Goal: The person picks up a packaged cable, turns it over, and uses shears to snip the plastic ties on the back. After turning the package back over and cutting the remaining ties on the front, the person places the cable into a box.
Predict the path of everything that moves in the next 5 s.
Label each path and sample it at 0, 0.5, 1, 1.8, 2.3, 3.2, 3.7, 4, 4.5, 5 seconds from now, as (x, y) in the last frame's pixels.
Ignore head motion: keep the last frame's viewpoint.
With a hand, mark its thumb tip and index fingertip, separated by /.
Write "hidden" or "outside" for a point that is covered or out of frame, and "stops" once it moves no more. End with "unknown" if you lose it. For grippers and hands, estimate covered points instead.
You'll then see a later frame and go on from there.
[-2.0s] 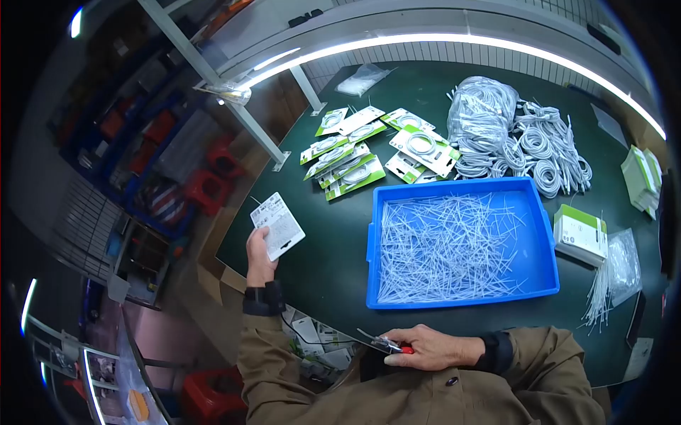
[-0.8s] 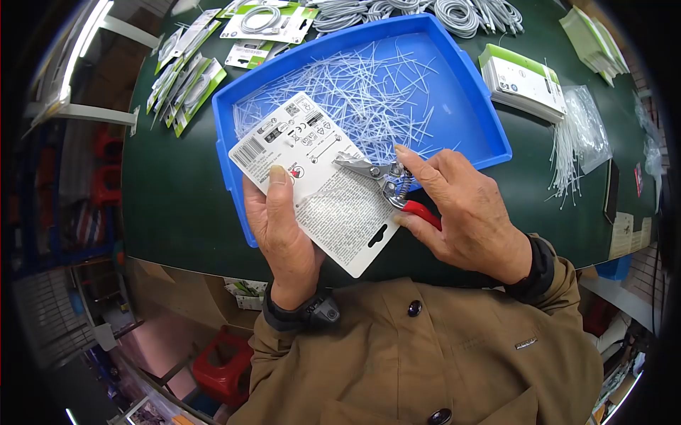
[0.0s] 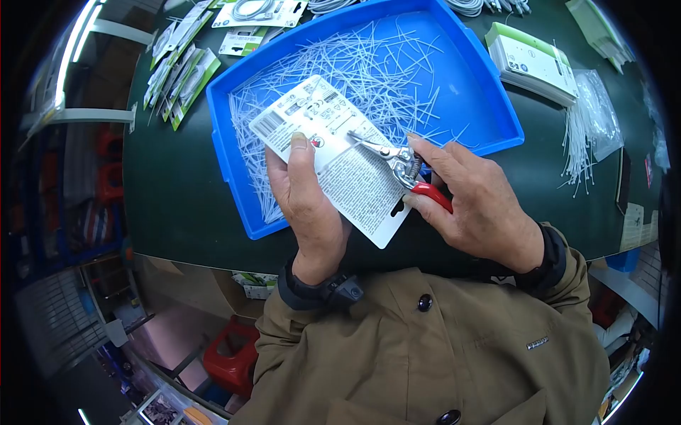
red-handled metal shears: (404, 166) (386, 187) (385, 185) (411, 144) (411, 149) (341, 229) (339, 223) (341, 222) (377, 148) (410, 102)
white cable on green-white card: (332, 160) (334, 159) (335, 159) (369, 168) (377, 171) (241, 237) (245, 243) (248, 243) (289, 231) (348, 235)
left hand: (293, 137)/(301, 110) (293, 139)/(298, 112) (298, 138)/(302, 112) (329, 141)/(334, 109) (346, 138)/(348, 106) (229, 155)/(265, 187) (226, 160)/(269, 203) (225, 161)/(273, 199) (289, 160)/(330, 167) (369, 192)/(402, 198)
right hand: (415, 204)/(414, 143) (406, 225)/(400, 162) (405, 225)/(399, 161) (423, 187)/(428, 120) (423, 183)/(430, 128) (389, 269)/(359, 196) (380, 265)/(354, 193) (382, 264)/(356, 192) (392, 197)/(393, 134) (394, 156)/(391, 115)

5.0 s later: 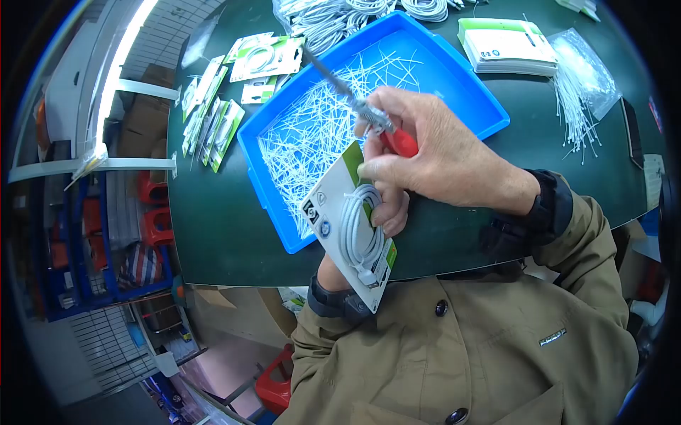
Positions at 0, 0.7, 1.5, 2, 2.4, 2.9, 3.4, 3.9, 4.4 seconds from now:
red-handled metal shears: (375, 117) (385, 73) (377, 109) (372, 113) (358, 151) (376, 172) (379, 166) (393, 166) (411, 177)
white cable on green-white card: (350, 226) (265, 325) hidden hidden hidden hidden hidden hidden hidden
white cable on green-white card: hidden (162, 141) (174, 129) (144, 166) (169, 222) (293, 210) (340, 205) (361, 204) (332, 195)
left hand: (359, 190)/(390, 192) (229, 326)/(237, 310) (204, 142)/(185, 134) (169, 170)/(155, 168) (188, 202)/(190, 183) (286, 198)/(289, 175) (330, 194)/(335, 170) (343, 182)/(351, 160) (312, 178)/(316, 155)
right hand: (371, 159)/(366, 130) (391, 105)/(391, 70) (386, 142)/(380, 104) (381, 147)/(373, 103) (376, 181)/(352, 125) (399, 198)/(372, 147) (402, 188)/(373, 143) (419, 188)/(388, 145) (434, 201)/(405, 152)

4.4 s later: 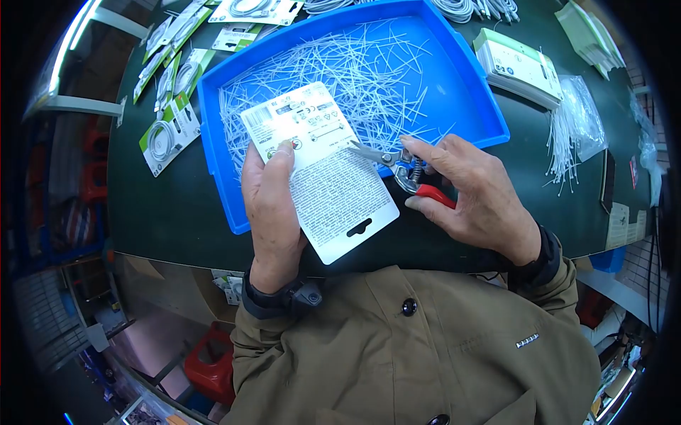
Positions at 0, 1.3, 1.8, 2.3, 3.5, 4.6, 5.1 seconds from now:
red-handled metal shears: (405, 170) (380, 187) (402, 160) (327, 175) (397, 91) (449, 31) (458, 30)
white cable on green-white card: (319, 172) (332, 159) (314, 129) (224, 197) (323, 188) (278, 237) (214, 292)
left hand: (287, 145)/(296, 119) (289, 135)/(302, 110) (274, 134)/(274, 106) (216, 128)/(245, 131) (337, 119)/(351, 112) (261, 178)/(310, 160) (156, 311)/(167, 294)
right hand: (423, 201)/(407, 140) (395, 223)/(386, 165) (418, 199)/(406, 128) (370, 219)/(345, 139) (395, 145)/(400, 77) (427, 96)/(419, 64) (441, 61)/(431, 28)

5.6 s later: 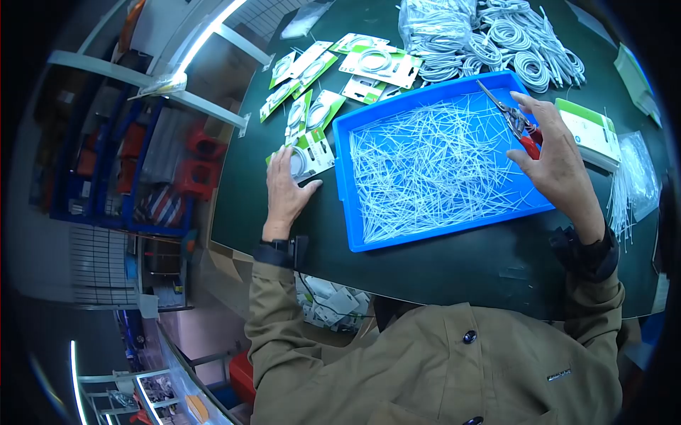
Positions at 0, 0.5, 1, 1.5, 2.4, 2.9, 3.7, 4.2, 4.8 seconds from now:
red-handled metal shears: (518, 123) (526, 125) (493, 164) (477, 203) (479, 212) (481, 213) (491, 212) (480, 225) (486, 228)
white cable on green-white card: (303, 157) (272, 159) (310, 205) (416, 191) (441, 188) (441, 186) (421, 179) (419, 180) (426, 175)
left hand: (309, 175)/(290, 148) (276, 164)/(265, 164) (285, 205)/(284, 185) (392, 185)/(399, 165) (421, 173)/(438, 166) (426, 171)/(437, 158) (389, 167)/(411, 154) (388, 171)/(405, 161) (402, 167)/(411, 150)
right hand: (514, 149)/(515, 94) (510, 140)/(512, 109) (490, 177)/(487, 128) (487, 234)/(487, 184) (488, 243)/(487, 199) (490, 242)/(489, 197) (498, 239)/(497, 197) (496, 250)/(486, 205) (496, 254)/(493, 210)

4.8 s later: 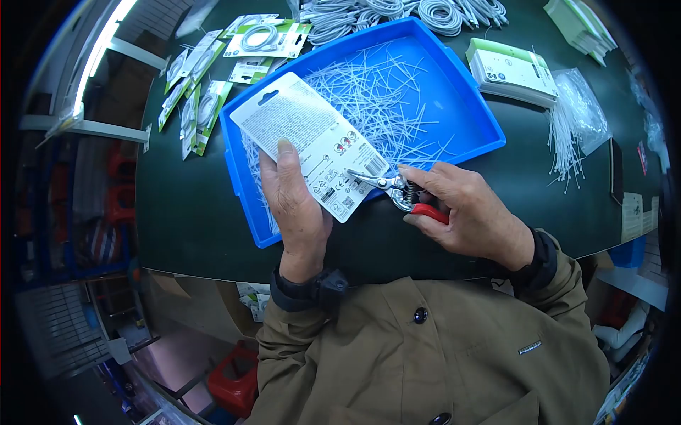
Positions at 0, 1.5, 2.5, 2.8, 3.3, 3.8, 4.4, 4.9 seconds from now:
red-handled metal shears: (399, 191) (336, 223) (348, 183) (380, 136) (411, 98) (409, 93) (406, 95) (403, 92)
white cable on green-white card: (311, 146) (213, 232) (254, 242) (212, 270) (200, 328) (235, 314) (257, 291) hidden
left hand: (277, 144)/(290, 122) (212, 198)/(226, 204) (226, 195)/(258, 218) (186, 229)/(205, 250) (182, 306)/(197, 316) (246, 319)/(240, 321) (263, 312)/(261, 314) (176, 180)/(166, 171)
right hand: (419, 217)/(403, 169) (372, 233)/(336, 200) (334, 236)/(339, 204) (346, 202)/(356, 171) (385, 123)/(380, 98) (383, 112)/(388, 90) (382, 114)/(382, 94) (382, 121)/(378, 95)

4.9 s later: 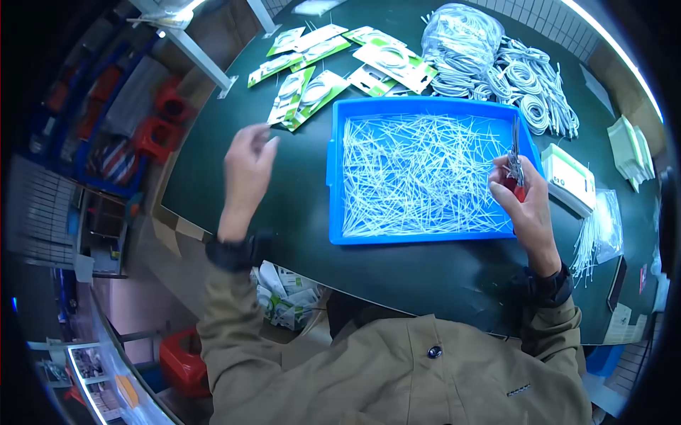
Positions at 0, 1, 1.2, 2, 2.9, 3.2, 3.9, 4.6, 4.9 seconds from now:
red-handled metal shears: (515, 172) (499, 181) (478, 205) (501, 230) (494, 231) (493, 234) (490, 239) (485, 240) (476, 246)
white cable on green-white card: (291, 97) (269, 121) (353, 180) (456, 242) (462, 246) (461, 249) (444, 225) (445, 214) (450, 214)
left hand: (273, 140)/(265, 126) (243, 96)/(248, 86) (321, 146)/(329, 127) (451, 197)/(458, 189) (458, 203)/(465, 194) (461, 202)/(468, 199) (430, 183)/(439, 174) (432, 182)/(434, 171) (437, 184)/(439, 169)
right hand: (494, 186)/(496, 165) (487, 200)/(489, 159) (476, 237)/(480, 181) (504, 251)/(513, 211) (497, 253)/(503, 216) (495, 257)/(501, 220) (494, 265)/(502, 219) (484, 265)/(495, 220) (476, 273)/(486, 231)

